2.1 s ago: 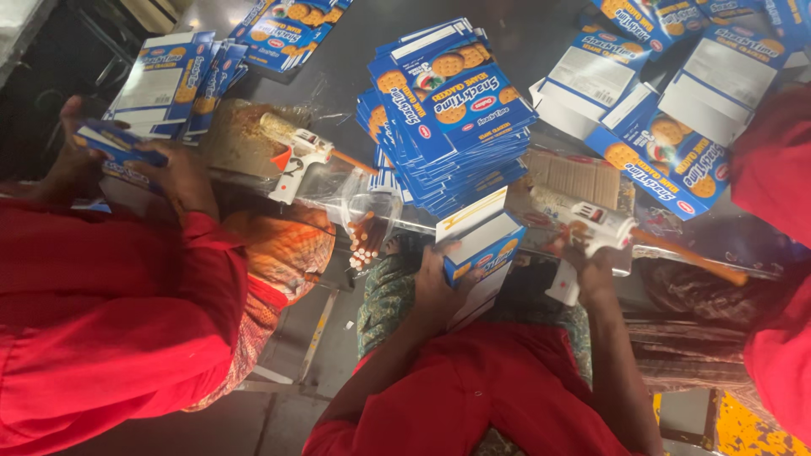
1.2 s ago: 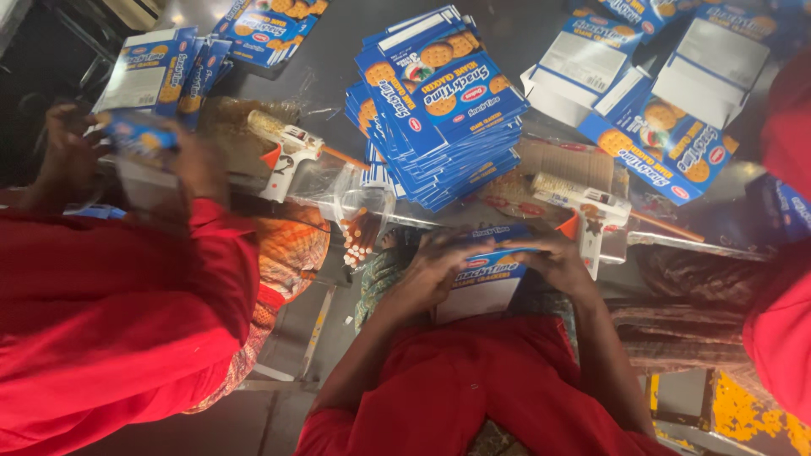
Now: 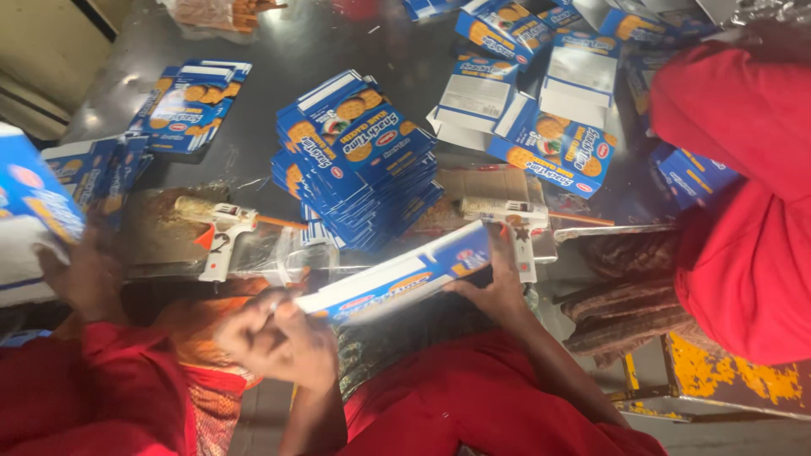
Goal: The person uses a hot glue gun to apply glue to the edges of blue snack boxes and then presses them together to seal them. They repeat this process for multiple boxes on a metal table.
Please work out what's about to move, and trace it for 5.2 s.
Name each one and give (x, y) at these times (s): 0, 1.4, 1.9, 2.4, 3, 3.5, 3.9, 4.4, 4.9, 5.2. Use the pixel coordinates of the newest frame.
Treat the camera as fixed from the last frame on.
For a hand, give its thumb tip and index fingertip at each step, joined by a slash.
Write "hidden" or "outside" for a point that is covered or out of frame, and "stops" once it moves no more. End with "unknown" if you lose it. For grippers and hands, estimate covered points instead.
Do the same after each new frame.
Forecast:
white hot glue gun: (513, 218) (513, 218) (513, 218) (513, 217) (488, 278) (488, 271) (478, 289) (520, 225) (518, 215) (518, 215)
blue Snack Time cracker box: (395, 276) (443, 309) (430, 304) (420, 295) (388, 298) (396, 296) (393, 296) (398, 303) (409, 316) (442, 309)
left hand: (279, 309)/(257, 311) (380, 292)/(381, 275) (403, 299)/(379, 280) (409, 305)/(373, 282) (403, 303)/(371, 287) (419, 306)/(383, 287) (416, 311)/(380, 290) (407, 311)/(381, 293) (395, 314)/(389, 301) (366, 279)/(383, 270)
right hand: (455, 280)/(484, 237) (447, 281)/(443, 268) (484, 264)/(488, 248) (513, 245)/(505, 234) (471, 320)/(464, 299) (465, 309)/(462, 292) (466, 329)/(465, 306) (510, 250)/(527, 244) (440, 288)/(428, 272) (467, 262)/(459, 245)

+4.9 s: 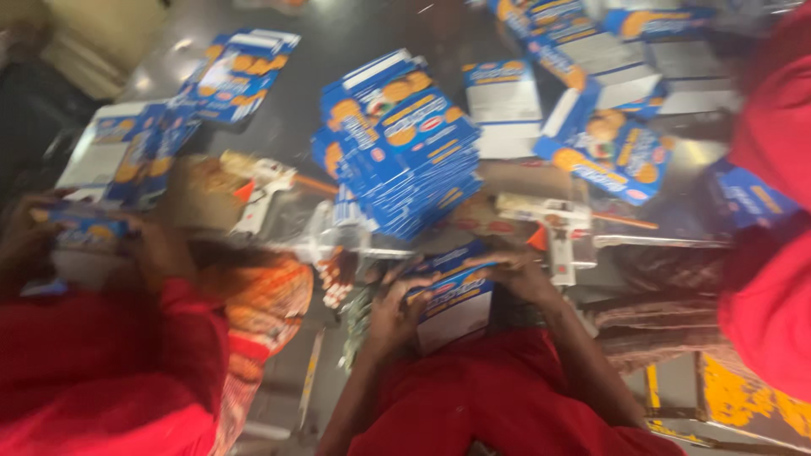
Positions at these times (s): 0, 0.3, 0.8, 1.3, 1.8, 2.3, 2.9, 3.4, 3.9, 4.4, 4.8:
white hot glue gun: (553, 217) (553, 217) (553, 217) (553, 217) (553, 217) (553, 217) (553, 217) (572, 227) (567, 240) (508, 282) (533, 266)
blue Snack Time cracker box: (452, 295) (472, 296) outside hidden hidden hidden hidden hidden hidden hidden hidden
blue Snack Time cracker box: (395, 120) (395, 120) (412, 106) (455, 248) (457, 220) (450, 282) (481, 298) (459, 283) (448, 275) stops
left hand: (433, 293)/(430, 280) (412, 254)/(429, 249) (408, 185)/(406, 163) (375, 268)/(362, 251) (447, 273)/(433, 249) (417, 252)/(393, 234) (463, 280)/(456, 258) (449, 281)/(432, 265) (450, 281)/(420, 257) (457, 288)/(428, 265) (455, 293)/(430, 267)
right hand: (478, 277)/(468, 260) (510, 256)/(504, 238) (567, 225)/(546, 224) (510, 267)/(562, 221) (497, 275)/(530, 229) (485, 311)/(482, 288) (513, 270)/(514, 259) (567, 267)/(585, 251) (552, 272)/(547, 241) (490, 317)/(492, 300) (508, 300)/(505, 285)

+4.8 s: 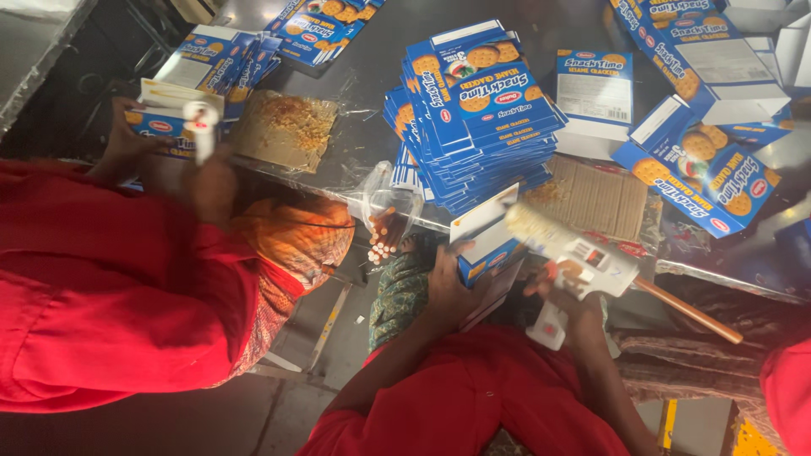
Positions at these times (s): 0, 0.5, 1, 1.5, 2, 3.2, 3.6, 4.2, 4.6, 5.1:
white hot glue gun: (579, 258) (604, 236) (652, 225) stops
blue Snack Time cracker box: (489, 253) (489, 255) (497, 275) (577, 280) outside outside outside outside outside outside
left hand: (490, 272)/(470, 242) (488, 273)/(465, 244) (470, 268)/(448, 251) (463, 229)/(468, 207) (528, 212)/(533, 207) (598, 279)/(605, 278) (646, 302)/(655, 301) (555, 282)/(564, 275) (589, 298)/(602, 290) (738, 389)/(791, 335)
right hand: (544, 288)/(543, 273) (572, 257)/(576, 246) (536, 268)/(538, 230) (619, 306)/(642, 263) outside outside outside outside outside outside

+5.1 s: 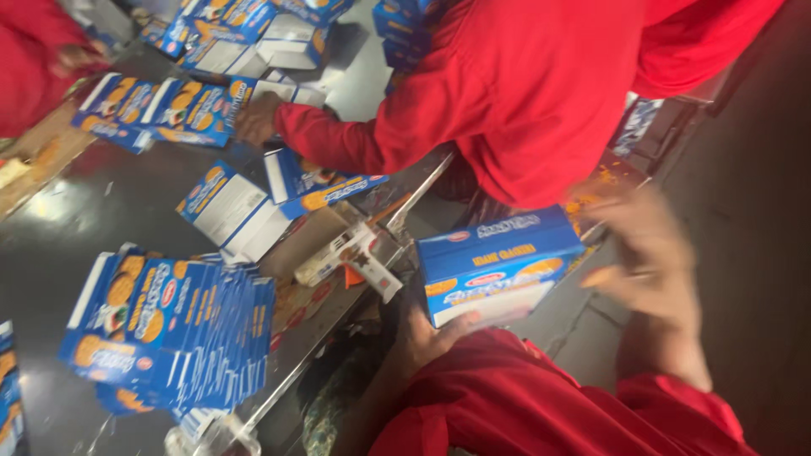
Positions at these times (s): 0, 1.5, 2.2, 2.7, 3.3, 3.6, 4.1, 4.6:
blue Snack Time cracker box: (497, 269) (398, 282) hidden hidden hidden hidden hidden hidden
blue Snack Time cracker box: (139, 317) (139, 317) (139, 317) (164, 330) (306, 352) (308, 354) (334, 396) (357, 385)
left hand: (475, 319)/(451, 260) (398, 321)/(352, 303) (296, 209)/(275, 197) (244, 350)/(224, 327) (311, 396)/(293, 375) (328, 380)/(308, 371) (301, 415)/(249, 403) (338, 402)/(318, 383)
right hand: (584, 277)/(587, 209) (482, 290)/(481, 263) (463, 358)/(445, 334) (439, 360)/(421, 339) (390, 304)/(384, 281) (371, 358)/(362, 319) (379, 352)/(361, 317) (398, 323)/(388, 317)

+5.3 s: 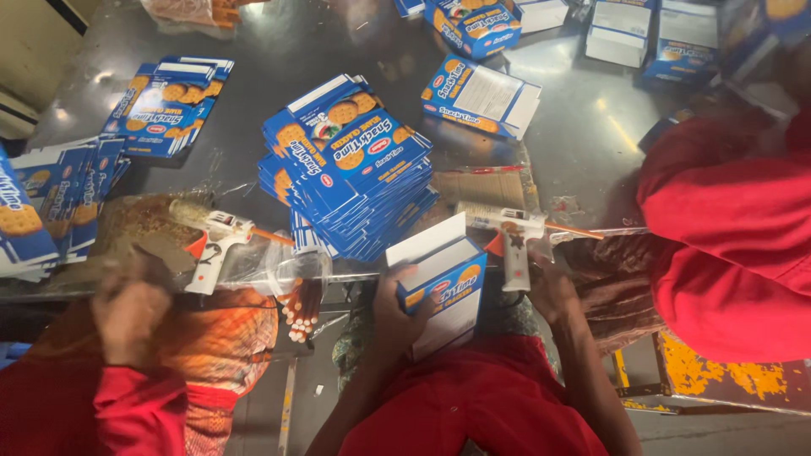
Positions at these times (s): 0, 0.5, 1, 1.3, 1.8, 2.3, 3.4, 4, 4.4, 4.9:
white hot glue gun: (509, 228) (545, 250) (500, 285) (506, 274) (524, 240) (522, 225) stops
blue Snack Time cracker box: (345, 139) (345, 139) (345, 139) (345, 139) (345, 139) (345, 139) (420, 211) (433, 240) (400, 291) (437, 306)
left hand: (434, 297)/(409, 272) (435, 290)/(403, 267) (450, 301)/(416, 274) (444, 301)/(410, 276) (437, 300)/(408, 277) (430, 301)/(408, 287) (375, 274)/(373, 275) (421, 288)/(417, 269) (363, 269)/(336, 255) (407, 295)/(408, 278)
right hand: (536, 256)/(525, 247) (529, 305)/(523, 274) (493, 320)/(497, 294) (495, 311)/(495, 284) (514, 259)/(519, 247) (493, 282)/(483, 246) (499, 255)/(539, 213) (470, 274)/(493, 231) (447, 318)/(442, 305) (476, 269)/(468, 259)

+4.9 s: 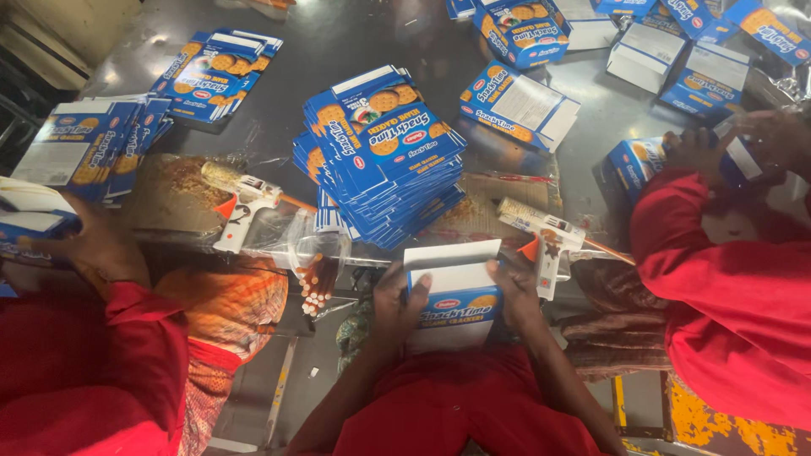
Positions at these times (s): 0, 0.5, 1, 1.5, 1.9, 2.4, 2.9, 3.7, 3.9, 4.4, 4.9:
white hot glue gun: (550, 232) (550, 232) (559, 222) (519, 287) (527, 276) (519, 287) (548, 235) (555, 220) stops
blue Snack Time cracker box: (454, 300) (446, 270) (441, 271) (443, 273) (447, 276) (443, 270) (453, 278) (467, 301) (519, 206) hidden hidden
blue Snack Time cracker box: (383, 129) (383, 129) (383, 129) (383, 129) (383, 129) (383, 129) (383, 129) (383, 129) (383, 129) (404, 145) (441, 241)
left hand: (428, 284)/(430, 268) (435, 282)/(416, 259) (436, 285)/(410, 259) (452, 295)/(424, 268) (455, 296)/(428, 269) (455, 298)/(428, 271) (443, 294)/(424, 272) (438, 286)/(454, 270) (388, 227)/(386, 209) (391, 213)/(397, 199) (370, 262)/(367, 249)
right hand: (493, 271)/(486, 260) (556, 273)/(563, 265) (529, 255)/(515, 243) (505, 323)/(507, 299) (499, 309)/(503, 290) (499, 323)/(500, 301) (534, 256)/(550, 259) (502, 285)/(496, 267) (584, 225)/(579, 204) (540, 233)/(536, 222) (498, 262)/(501, 236)

